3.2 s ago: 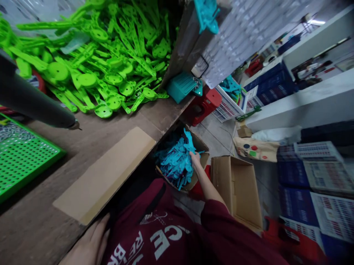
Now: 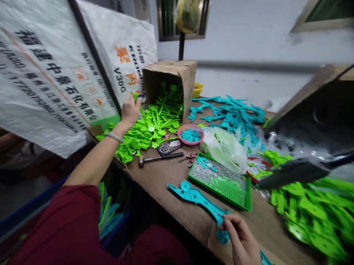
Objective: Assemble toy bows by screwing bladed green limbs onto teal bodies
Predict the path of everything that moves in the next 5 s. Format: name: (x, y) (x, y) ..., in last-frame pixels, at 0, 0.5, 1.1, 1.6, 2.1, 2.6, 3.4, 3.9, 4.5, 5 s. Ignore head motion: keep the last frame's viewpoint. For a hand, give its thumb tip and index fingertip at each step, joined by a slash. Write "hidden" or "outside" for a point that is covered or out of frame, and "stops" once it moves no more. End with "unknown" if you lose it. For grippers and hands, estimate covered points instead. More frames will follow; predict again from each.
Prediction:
teal bow body: (213, 211) (234, 223) stops
green bow limb with round hub: (136, 96) (201, 186) (199, 199) (202, 196) (205, 199) (198, 203) (213, 198) (215, 221) (221, 215) (217, 213)
left hand: (143, 100)/(139, 104) (207, 190)/(210, 187) (196, 200)/(207, 202) (199, 197)/(208, 200) (202, 202)/(211, 204) (198, 212)/(200, 203) (210, 206)/(212, 200) (221, 227)/(223, 209) (216, 220)/(227, 216) (212, 219)/(219, 210)
right hand: (231, 222)/(223, 222) (209, 219)/(206, 223) (210, 213)/(210, 222) (204, 212)/(203, 217) (205, 211)/(207, 221) (208, 223)/(211, 218) (218, 227)/(212, 217) (237, 222)/(228, 219) (226, 216)/(225, 222) (225, 219)/(219, 215)

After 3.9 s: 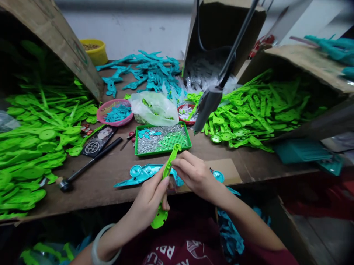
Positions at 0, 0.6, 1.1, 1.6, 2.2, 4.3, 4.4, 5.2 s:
teal bow body: (176, 174) (176, 174) (176, 174) (176, 174) (185, 173) (189, 175) (188, 175) (183, 170)
green bow limb with round hub: (165, 177) (168, 168) (165, 169) (168, 176) (147, 190) (145, 169) (144, 170) (117, 175)
left hand: (168, 179)/(169, 162) (165, 176)/(172, 165) (163, 177)/(166, 165) (166, 184)/(172, 174) (146, 175)/(152, 180) (144, 165)/(144, 171) (145, 165)/(145, 173) (106, 168)/(114, 168)
right hand: (176, 166)/(171, 168) (170, 167)/(171, 172) (170, 170)/(164, 171) (168, 175)/(171, 176) (188, 177)/(185, 172) (225, 163)/(218, 158) (231, 149)/(225, 147) (183, 175)/(176, 159)

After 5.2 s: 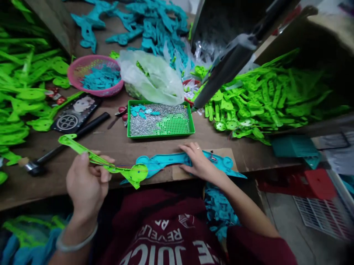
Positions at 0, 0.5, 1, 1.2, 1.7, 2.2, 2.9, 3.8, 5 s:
teal bow body: (183, 158) (192, 160) stops
green bow limb with round hub: (104, 163) (102, 150) (120, 154) (120, 153) (126, 155) stops
left hand: (89, 154)/(99, 154) (89, 140)/(100, 144) (109, 142)/(113, 147) (111, 140)/(113, 146) (110, 145)/(117, 147) (144, 170)/(144, 159) (139, 175)/(136, 158) (142, 177)/(136, 158) (138, 173)/(135, 160)
right hand: (182, 163)/(176, 146) (148, 162)/(145, 161) (153, 162)/(154, 165) (153, 162)/(153, 165) (155, 164)/(154, 166) (152, 167)/(151, 167) (140, 172)/(140, 171) (146, 166)/(147, 168) (146, 166)/(146, 166)

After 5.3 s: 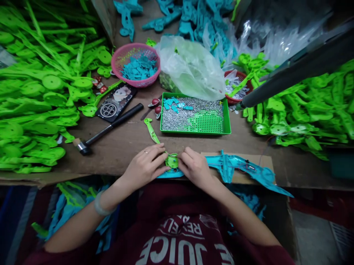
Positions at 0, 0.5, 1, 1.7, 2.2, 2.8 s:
green bow limb with round hub: (159, 145) (158, 145) (159, 147) (166, 148) (168, 152) (169, 149)
left hand: (168, 167)/(168, 157) (173, 168)/(169, 159) (170, 166)/(176, 159) (182, 166)/(185, 162) (189, 167)/(194, 164) (196, 173)/(192, 165)
right hand: (180, 157)/(180, 162) (175, 161)/(176, 164) (185, 160)/(183, 162) (194, 164)/(187, 161) (201, 163)/(195, 162) (215, 166)/(207, 163)

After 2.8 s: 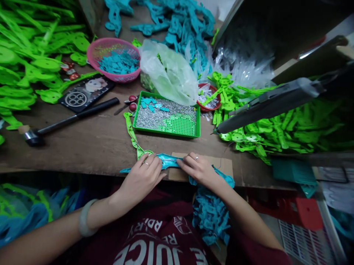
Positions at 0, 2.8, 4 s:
teal bow body: (188, 163) (199, 164) (199, 164)
green bow limb with round hub: (137, 145) (127, 153) (131, 150)
translucent plastic blade: hidden (173, 186) (126, 153)
left hand: (165, 172)/(162, 164) (170, 206)/(178, 190) (132, 154)/(129, 155)
right hand: (183, 166)/(177, 162) (176, 204)/(170, 189) (146, 184)/(137, 160)

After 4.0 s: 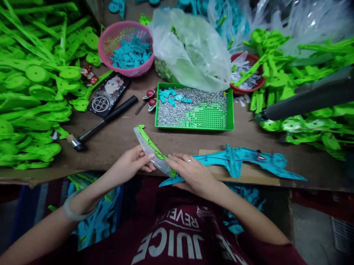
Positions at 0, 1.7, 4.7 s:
green bow limb with round hub: (157, 151) (164, 136) (164, 136)
translucent plastic blade: (152, 153) (130, 149) hidden
left hand: (158, 156)/(155, 155) (103, 153)/(108, 148) unknown

